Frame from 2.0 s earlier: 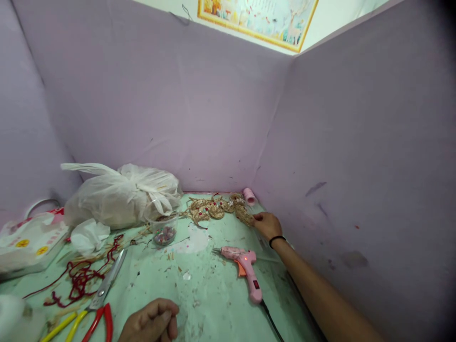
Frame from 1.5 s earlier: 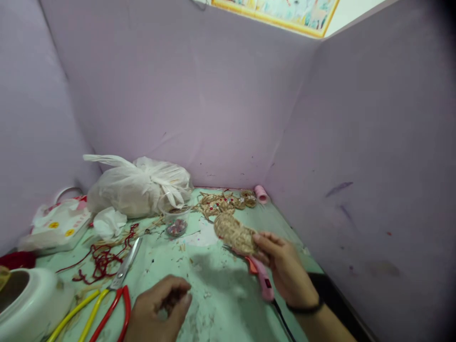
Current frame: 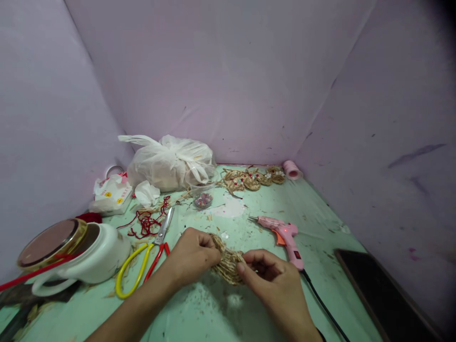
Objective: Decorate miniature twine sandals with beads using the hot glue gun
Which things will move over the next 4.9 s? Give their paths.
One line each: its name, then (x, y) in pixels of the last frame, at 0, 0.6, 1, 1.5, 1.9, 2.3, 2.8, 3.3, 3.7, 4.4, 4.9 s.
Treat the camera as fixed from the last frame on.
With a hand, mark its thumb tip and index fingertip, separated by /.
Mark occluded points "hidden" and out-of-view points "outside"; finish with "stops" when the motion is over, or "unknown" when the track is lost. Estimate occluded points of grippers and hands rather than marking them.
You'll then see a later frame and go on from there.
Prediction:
miniature twine sandal with red bead: (227, 261) (227, 261) (227, 254) (228, 263) (233, 288) (231, 275) (233, 264) stops
left hand: (213, 258)/(210, 263) (203, 251)/(204, 261) (146, 198)/(136, 212) (197, 219)/(194, 225) (228, 286)/(230, 276) (233, 272)/(225, 249) (231, 271)/(232, 246) (229, 271)/(230, 243) (229, 269)/(230, 242) (231, 270)/(234, 232) (229, 269)/(233, 230)
right hand: (235, 263)/(239, 262) (239, 274)/(236, 274) (250, 255)/(250, 254) (248, 256)/(248, 256) (244, 257)/(246, 255) (245, 272)/(237, 270) (242, 274)/(236, 278) (242, 270)/(238, 274) (243, 267)/(241, 269) (249, 269)/(246, 275) (242, 263)/(241, 270)

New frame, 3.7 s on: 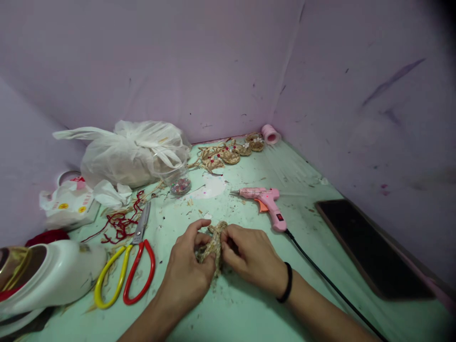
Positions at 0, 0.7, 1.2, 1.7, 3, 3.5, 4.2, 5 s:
miniature twine sandal with red bead: (214, 245) (215, 243) (215, 244) (215, 245) (209, 256) (207, 258) (207, 261) (210, 264)
left hand: (211, 251)/(210, 224) (213, 252)/(212, 213) (211, 251)/(211, 211) (212, 252)/(211, 210) (212, 240)/(211, 231) (213, 243)/(211, 233) (212, 248)/(209, 238) (214, 251)/(214, 241)
right hand: (226, 245)/(225, 248) (232, 246)/(230, 252) (223, 242)/(225, 248) (228, 241)/(226, 249) (217, 249)/(216, 255) (218, 251)/(215, 257) (219, 254)/(218, 263) (224, 270)/(222, 272)

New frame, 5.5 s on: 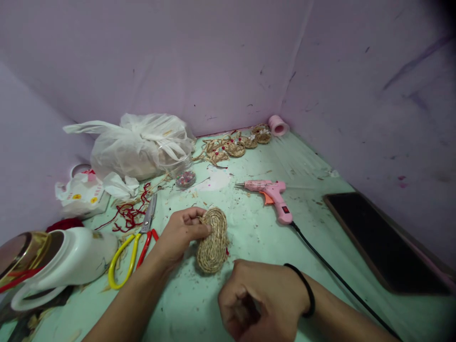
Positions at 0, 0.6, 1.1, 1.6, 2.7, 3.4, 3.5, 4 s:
miniature twine sandal with red bead: (212, 240) (208, 224) (220, 251) (225, 258) (222, 248) (218, 258) (218, 258) (224, 240)
left hand: (216, 229)/(212, 221) (207, 220)/(207, 212) (174, 244)/(182, 237) (207, 270)/(225, 242) (221, 257)/(221, 259) (174, 243)/(176, 229) (182, 254)/(188, 251) (189, 254)/(189, 231)
right hand: (246, 339)/outside (242, 340)/(243, 341) (245, 231)/(244, 235) (221, 282)/(221, 249) (229, 259)/(223, 262) (258, 229)/(251, 221) (256, 237)/(247, 234) (239, 248)/(247, 239)

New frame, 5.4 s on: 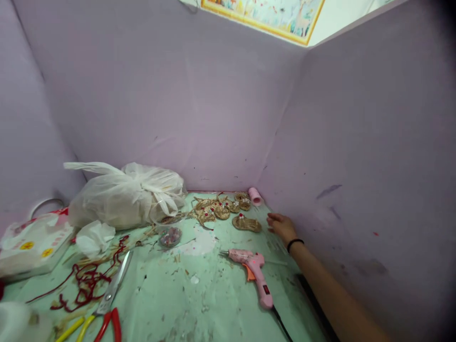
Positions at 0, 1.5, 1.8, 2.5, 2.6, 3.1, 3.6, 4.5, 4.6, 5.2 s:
miniature twine sandal with red bead: (247, 223) (247, 223) (247, 223) (220, 264) (189, 321) outside outside outside outside outside
right hand: (267, 212)/(266, 211) (275, 255)/(274, 252) (269, 228)/(267, 228) (238, 261)/(238, 266) (210, 320)/(208, 324) outside outside outside outside outside

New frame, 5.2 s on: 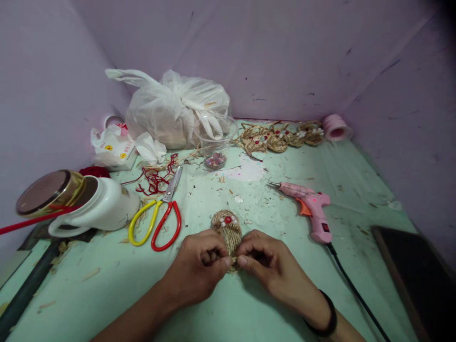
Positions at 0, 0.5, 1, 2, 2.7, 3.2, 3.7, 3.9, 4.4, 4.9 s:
left hand: (229, 259)/(227, 268) (208, 240)/(209, 239) (228, 257)/(223, 266) (217, 249)/(216, 260) (218, 237)/(220, 239) (219, 250)/(220, 244) (220, 250)/(219, 250) (220, 254)/(220, 245) (226, 248)/(223, 248) (226, 256)/(226, 253)
right hand: (237, 257)/(238, 267) (248, 246)/(247, 250) (242, 258)/(241, 265) (250, 257)/(247, 266) (245, 249)/(252, 250) (244, 258)/(243, 245) (242, 256)/(241, 255) (244, 256)/(245, 256) (238, 263)/(239, 260) (241, 267)/(240, 269)

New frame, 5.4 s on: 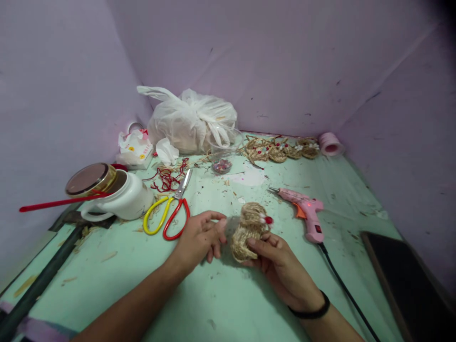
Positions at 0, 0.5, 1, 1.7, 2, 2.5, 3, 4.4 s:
miniature twine sandal with red bead: (249, 233) (257, 236) (261, 242) (266, 235) (253, 228) (242, 218) (244, 219) (241, 222)
left hand: (229, 225)/(228, 227) (232, 249)/(238, 249) (237, 253)/(243, 258) (242, 250)/(249, 238) (243, 244)/(236, 227) (237, 233)/(229, 219) (241, 237)/(234, 226) (235, 238)/(235, 235)
right hand: (245, 239)/(240, 237) (245, 247)/(245, 238) (245, 251)/(243, 238) (253, 236)/(250, 234) (255, 230)/(242, 232) (247, 238)/(241, 233) (252, 232)/(246, 232) (249, 238)/(245, 227)

